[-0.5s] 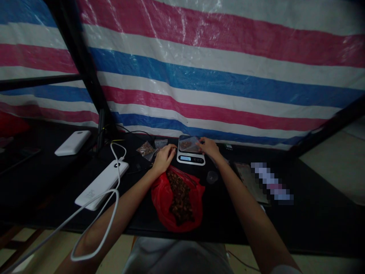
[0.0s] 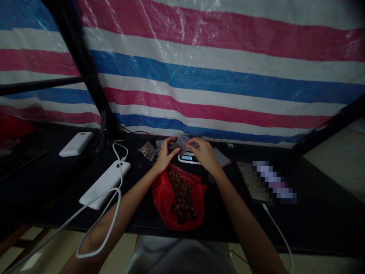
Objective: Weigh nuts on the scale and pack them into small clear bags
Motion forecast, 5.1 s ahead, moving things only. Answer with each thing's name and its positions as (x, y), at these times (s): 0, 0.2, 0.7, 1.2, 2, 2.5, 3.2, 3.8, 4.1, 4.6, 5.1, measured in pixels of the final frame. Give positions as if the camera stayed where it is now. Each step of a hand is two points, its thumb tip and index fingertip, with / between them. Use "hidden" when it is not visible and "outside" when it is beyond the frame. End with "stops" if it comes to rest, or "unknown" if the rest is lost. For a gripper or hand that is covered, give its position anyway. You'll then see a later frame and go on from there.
small clear zip bag of nuts: (181, 144) (180, 152) (181, 152) (181, 154) (197, 142) stops
small clear plastic cup: (211, 178) (211, 178) (211, 178) (211, 178) (211, 178) (211, 178) (189, 166) (192, 179) (190, 182) (186, 187) (213, 169)
left hand: (178, 148)/(175, 139) (180, 150)/(180, 148) (178, 148)/(179, 149) (180, 149)/(180, 149) (194, 149)/(193, 132) (165, 169)/(170, 163) (167, 192)/(168, 179) (166, 189)/(167, 184) (162, 188)/(164, 182) (162, 187)/(165, 183) (141, 182)/(140, 172)
right hand: (188, 145)/(187, 144) (187, 150)/(185, 149) (188, 153)/(187, 146) (186, 153)/(186, 151) (209, 147)/(210, 141) (221, 165)/(216, 159) (183, 169)/(184, 162) (193, 184)/(190, 173) (190, 184)/(183, 179) (180, 190)/(176, 181) (210, 174)/(213, 167)

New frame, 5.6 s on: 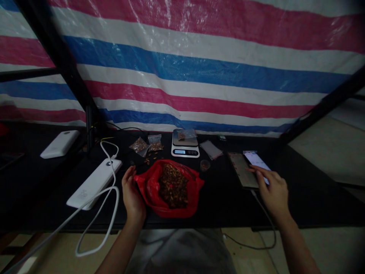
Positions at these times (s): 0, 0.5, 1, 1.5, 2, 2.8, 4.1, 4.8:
small clear plastic cup: (205, 165) (205, 165) (205, 165) (206, 165) (206, 166) (205, 127) (208, 133) (200, 164)
left hand: (132, 176)/(132, 168) (138, 177)/(138, 169) (119, 158)/(122, 149) (198, 136)/(193, 124) (191, 140)/(189, 131) (192, 136)/(196, 131) (188, 134)/(189, 128) (190, 140)/(189, 131)
right hand: (257, 172)/(251, 166) (248, 177)/(243, 169) (235, 174)/(231, 164) (204, 167)/(205, 156) (204, 168)/(204, 157) (204, 133)/(205, 120) (207, 139)/(207, 127) (203, 171)/(206, 156)

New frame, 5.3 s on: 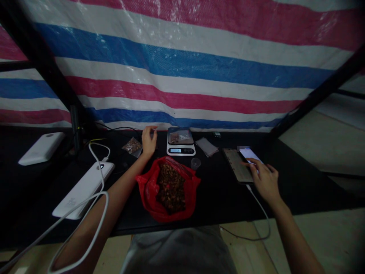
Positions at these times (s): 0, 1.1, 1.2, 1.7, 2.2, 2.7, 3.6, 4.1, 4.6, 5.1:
small clear zip bag of nuts: (180, 137) (180, 137) (180, 137) (180, 137) (184, 136) (177, 142) (177, 153) (174, 154) stops
left hand: (156, 132)/(157, 129) (160, 136)/(164, 137) (160, 136)/(165, 137) (152, 126)/(156, 127) (185, 138)/(185, 131) (181, 147)/(180, 136) (181, 156)/(181, 155) (175, 146)/(174, 147) (173, 145)/(173, 147) (172, 145)/(172, 147)
right hand: (251, 166)/(247, 161) (240, 166)/(235, 161) (241, 166)/(235, 160) (246, 151)/(239, 145) (242, 145)/(237, 142) (185, 147)/(182, 144) (185, 149)/(185, 149) (184, 150)/(184, 147) (184, 150)/(186, 148) (225, 144)/(220, 142)

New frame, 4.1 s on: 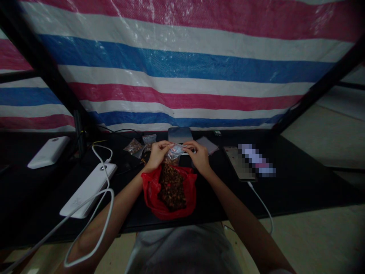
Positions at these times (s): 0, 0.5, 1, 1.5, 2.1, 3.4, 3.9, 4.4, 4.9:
small clear zip bag of nuts: (174, 153) (174, 154) (173, 154) (172, 154) (173, 152) (176, 156) (179, 156) (181, 154) (181, 135)
left hand: (174, 145)/(174, 146) (172, 144)/(173, 146) (171, 144)/(172, 146) (171, 144)/(172, 146) (170, 143)/(170, 146) (178, 152)/(173, 144) (180, 151)/(179, 157) (181, 147)/(179, 156) (189, 127)/(183, 123)
right hand: (183, 149)/(183, 146) (184, 148)/(185, 146) (224, 142)/(220, 140) (229, 148)/(225, 148) (230, 147)/(226, 148) (181, 150)/(179, 151) (180, 152)/(178, 151) (181, 150)/(181, 149) (185, 130)/(185, 128)

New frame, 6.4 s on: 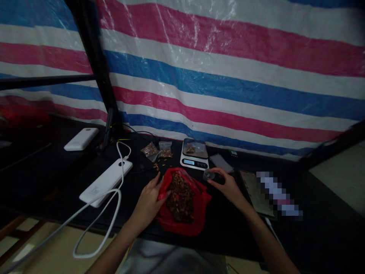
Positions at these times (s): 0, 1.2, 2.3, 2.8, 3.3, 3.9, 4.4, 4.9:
red plastic bag of nuts: (182, 202) (177, 199) stops
small clear plastic cup: (209, 175) (190, 178) (213, 144) (211, 138) (214, 174) (215, 179) stops
left hand: (168, 192)/(166, 177) (160, 176)/(150, 163) (208, 150)/(208, 143) (206, 144)/(207, 140) (205, 152)/(203, 140) (174, 154)/(177, 155) (175, 158)/(177, 161) unknown
right hand: (208, 180)/(209, 172) (192, 186)/(189, 175) (213, 147)/(211, 141) (214, 138)/(207, 137) (212, 179)/(212, 165) (271, 191)/(264, 183) (259, 194)/(256, 184) (267, 197)/(266, 186)

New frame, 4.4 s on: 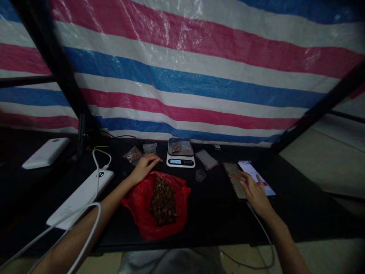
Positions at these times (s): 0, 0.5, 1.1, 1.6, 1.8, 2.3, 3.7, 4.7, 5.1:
red plastic bag of nuts: (158, 205) (158, 205) (158, 205) (158, 205) (158, 205) (158, 205) (159, 192) (171, 199) (168, 200)
small clear plastic cup: (200, 175) (200, 175) (200, 175) (200, 175) (200, 175) (200, 176) (178, 173) (177, 178) (174, 182)
smartphone in an open flip case: (248, 180) (248, 180) (248, 180) (255, 175) stops
right hand: (240, 182)/(237, 173) (246, 184)/(245, 174) (239, 195)/(257, 191) (249, 187)/(267, 185) (250, 187)/(267, 179) (204, 182)/(203, 164) (178, 180)/(174, 170) (187, 186)/(177, 185) (183, 190)/(174, 188)

